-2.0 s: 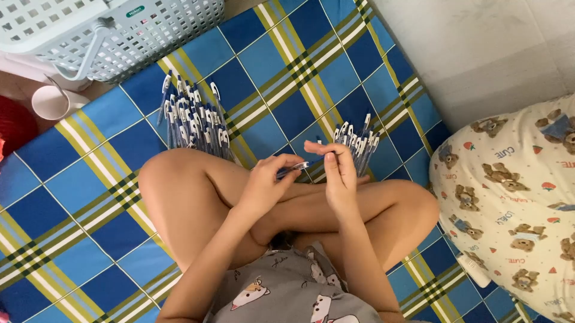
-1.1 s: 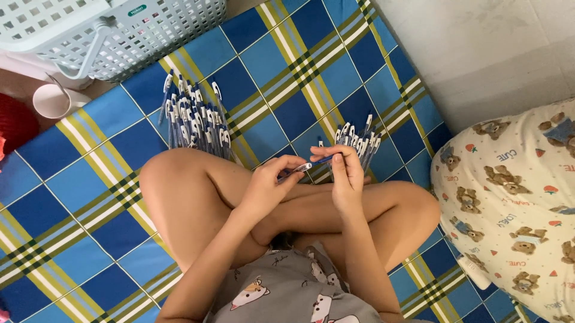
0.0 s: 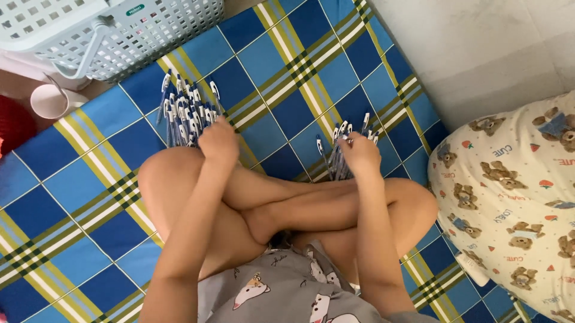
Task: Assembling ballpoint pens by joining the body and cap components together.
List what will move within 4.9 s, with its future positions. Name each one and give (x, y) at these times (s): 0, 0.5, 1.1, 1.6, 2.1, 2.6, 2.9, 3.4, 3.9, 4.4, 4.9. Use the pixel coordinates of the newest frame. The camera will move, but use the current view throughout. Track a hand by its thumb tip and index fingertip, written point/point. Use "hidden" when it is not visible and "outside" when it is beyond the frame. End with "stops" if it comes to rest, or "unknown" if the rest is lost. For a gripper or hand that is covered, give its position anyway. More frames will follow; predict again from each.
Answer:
clear ballpoint pen with white clip: hidden (217, 125) (289, 166) (293, 166) (285, 161) (268, 138) (257, 136) (273, 171) (281, 165) stops
pen refill with blue end cap: hidden hidden hidden (305, 152) (322, 153) (303, 162) (305, 154) (313, 157) (326, 152) (330, 151) (311, 155)
left hand: (227, 126)/(221, 131) (224, 135)/(223, 142) (295, 170)/(292, 158) (295, 169)/(299, 156) (289, 162)/(295, 159) (284, 146)/(287, 151) (267, 138)/(276, 137) (275, 158)/(281, 139) (281, 171)/(286, 146) (282, 175)/(288, 151) (284, 175)/(290, 152)
right hand: (338, 142)/(348, 142) (341, 135)/(346, 133) (297, 148)/(295, 147) (314, 142)/(305, 142) (330, 137)/(319, 141) (308, 154)/(300, 154) (315, 157)/(313, 157) (325, 153)/(319, 152) (333, 143)/(331, 139) (338, 142)/(336, 138) (315, 149)/(316, 138)

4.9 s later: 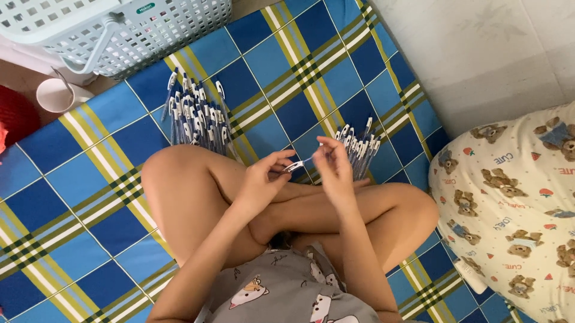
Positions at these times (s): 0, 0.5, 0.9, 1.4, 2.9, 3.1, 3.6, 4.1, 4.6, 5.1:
clear ballpoint pen with white clip: (223, 101) (223, 101) (223, 101) (223, 101) (295, 163) (297, 162) (295, 165) (295, 145) (278, 139) (273, 149)
pen refill with blue end cap: hidden hidden hidden hidden hidden hidden (334, 149) (315, 168) (324, 149) (323, 158)
left hand: (286, 176)/(292, 153) (295, 179)/(301, 161) (298, 183)/(302, 163) (297, 177)/(294, 156) (293, 169)/(297, 161) (293, 170)/(299, 164) (294, 169)/(299, 162) (299, 147)/(298, 152) (279, 142)/(284, 138) (273, 144)/(277, 137)
right hand: (318, 152)/(319, 140) (331, 152)/(326, 151) (319, 159)/(308, 160) (296, 165)/(301, 147) (316, 149)/(306, 150) (320, 148)/(308, 148) (349, 144)/(341, 141) (318, 150)/(305, 159) (338, 151)/(332, 148) (336, 148)/(328, 144)

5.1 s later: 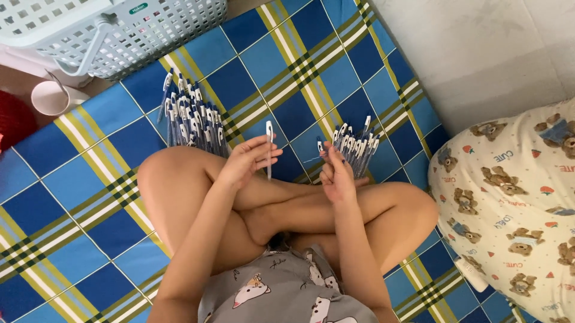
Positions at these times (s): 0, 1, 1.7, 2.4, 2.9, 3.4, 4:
clear ballpoint pen with white clip: (270, 149) (277, 152) (280, 156) (296, 155) (364, 136) hidden hidden
clear ballpoint pen with white clip: hidden hidden hidden hidden (226, 127) (285, 149) (286, 164)
pen refill with blue end cap: (320, 157) (311, 144) (302, 146) hidden hidden hidden hidden
left hand: (270, 145)/(274, 137) (284, 156)/(288, 143) (287, 159)/(290, 147) (278, 148)/(273, 144) (232, 131)/(229, 132) (290, 155)/(287, 147) (287, 170)/(287, 160)
right hand: (333, 147)/(325, 143) (325, 139)/(309, 141) (310, 142)/(304, 141) (309, 143)/(312, 129) (348, 138)/(363, 124) (297, 142)/(298, 134) (297, 150)/(297, 148)

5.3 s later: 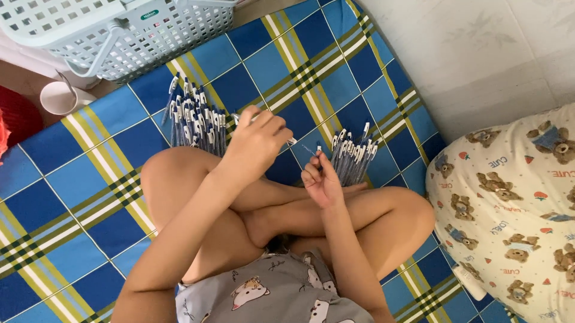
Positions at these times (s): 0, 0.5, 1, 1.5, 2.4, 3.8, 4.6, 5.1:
clear ballpoint pen with white clip: (268, 131) (274, 161) (285, 164) (292, 164) (290, 166) (343, 141) hidden hidden
clear ballpoint pen with white clip: (237, 123) (237, 123) (237, 123) (237, 123) (237, 123) (237, 123) (291, 142) (293, 159)
pen refill with blue end cap: (313, 153) (322, 155) (326, 155) (327, 153) (325, 154) hidden hidden hidden
left hand: (285, 131)/(282, 137) (275, 147)/(284, 140) (292, 169)/(295, 151) (292, 170)/(299, 155) (293, 172)/(301, 155) (269, 142)/(254, 122) (285, 162)/(292, 147) (294, 168)/(298, 159)
right hand: (322, 155)/(317, 153) (331, 155)/(327, 150) (328, 151)/(330, 137) (331, 149)/(335, 134) (344, 145)/(333, 139) (340, 132)/(339, 129) (316, 142)/(315, 140) (317, 144)/(311, 144)

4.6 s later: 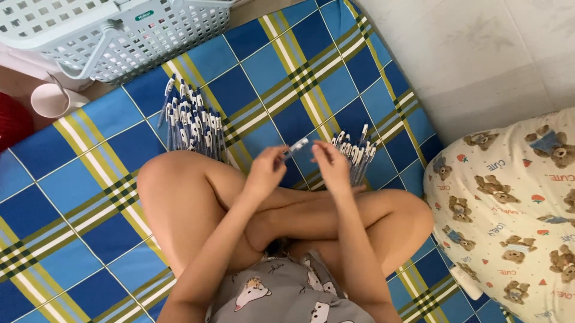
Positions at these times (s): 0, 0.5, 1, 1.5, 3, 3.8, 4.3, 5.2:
clear ballpoint pen with white clip: (291, 150) (295, 168) (294, 173) (289, 149) (276, 154) (287, 168) (287, 166) (304, 179)
pen refill with blue end cap: hidden hidden (334, 152) (307, 171) (319, 160) (329, 140) (317, 148) (326, 157)
left hand: (283, 165)/(290, 151) (293, 173)/(296, 163) (295, 174)/(295, 169) (289, 146)/(287, 155) (272, 159)/(279, 142) (279, 170)/(291, 155) (279, 168)/(293, 153) (296, 181)/(310, 167)
right hand: (314, 146)/(314, 144) (316, 149)/(309, 148) (349, 145)/(340, 143) (314, 157)/(299, 162) (323, 156)/(321, 152) (331, 137)/(344, 125) (330, 144)/(317, 146) (342, 144)/(337, 141)

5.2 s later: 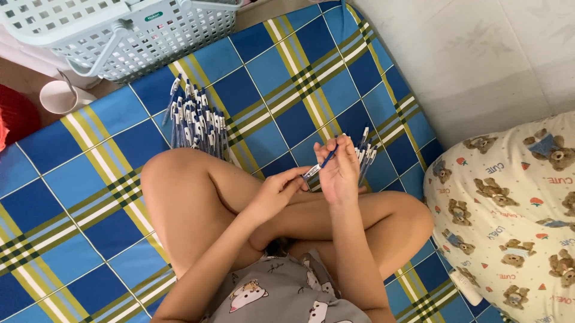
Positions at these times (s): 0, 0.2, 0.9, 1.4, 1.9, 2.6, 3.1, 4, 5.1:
clear ballpoint pen with white clip: (306, 176) (309, 177) (299, 169) (363, 143) hidden hidden hidden hidden hidden
clear ballpoint pen with white clip: hidden hidden hidden hidden (229, 129) (291, 152) (290, 150) (291, 137) (263, 136)
pen refill with blue end cap: hidden hidden hidden hidden hidden hidden hidden (311, 158) (320, 135)
left hand: (298, 181)/(312, 168) (300, 182)/(313, 170) (296, 178)/(303, 162) (233, 132)/(231, 139) (235, 129)/(227, 117) (283, 164)/(286, 153) (289, 158)/(295, 146) (290, 144)/(295, 143) (266, 137)/(271, 134)
right hand: (343, 145)/(339, 143) (343, 145)/(339, 143) (304, 161)/(308, 145) (350, 145)/(354, 135) (344, 143)/(350, 137) (304, 140)/(304, 139) (310, 142)/(301, 139) (311, 140)/(300, 149) (326, 136)/(325, 139)

